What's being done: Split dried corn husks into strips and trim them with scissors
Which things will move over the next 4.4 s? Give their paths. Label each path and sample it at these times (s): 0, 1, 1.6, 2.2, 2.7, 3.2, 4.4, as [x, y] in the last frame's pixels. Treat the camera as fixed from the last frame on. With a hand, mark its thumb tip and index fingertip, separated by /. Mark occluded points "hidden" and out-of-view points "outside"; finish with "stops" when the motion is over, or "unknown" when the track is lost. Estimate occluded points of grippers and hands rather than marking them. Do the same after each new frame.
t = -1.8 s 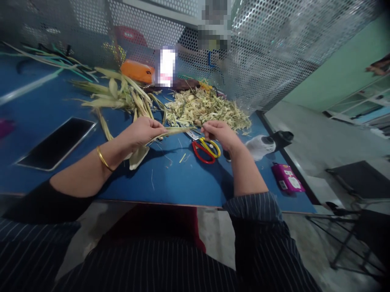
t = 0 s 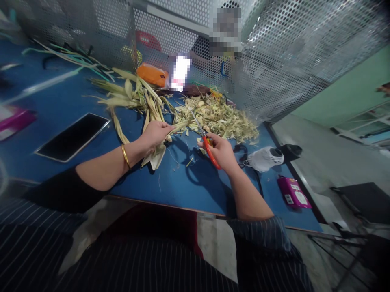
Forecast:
long pale dried corn husk: [168, 134] [170, 134] [176, 138] [192, 132] [188, 118] [189, 112] [188, 116]
scissors with red and yellow handles: [206, 142] [205, 140] [222, 150] stops
left hand: [178, 126]/[171, 136] [175, 123]/[174, 125] [177, 120]/[171, 124] [191, 139]/[187, 142] [182, 127]/[179, 130] [185, 140]/[183, 139] [187, 141]/[185, 142]
right hand: [198, 144]/[202, 142] [209, 144]/[212, 137] [180, 130]/[185, 136] [199, 125]/[200, 132] [185, 138]/[187, 140] [181, 143]/[190, 146] [187, 140]/[191, 145]

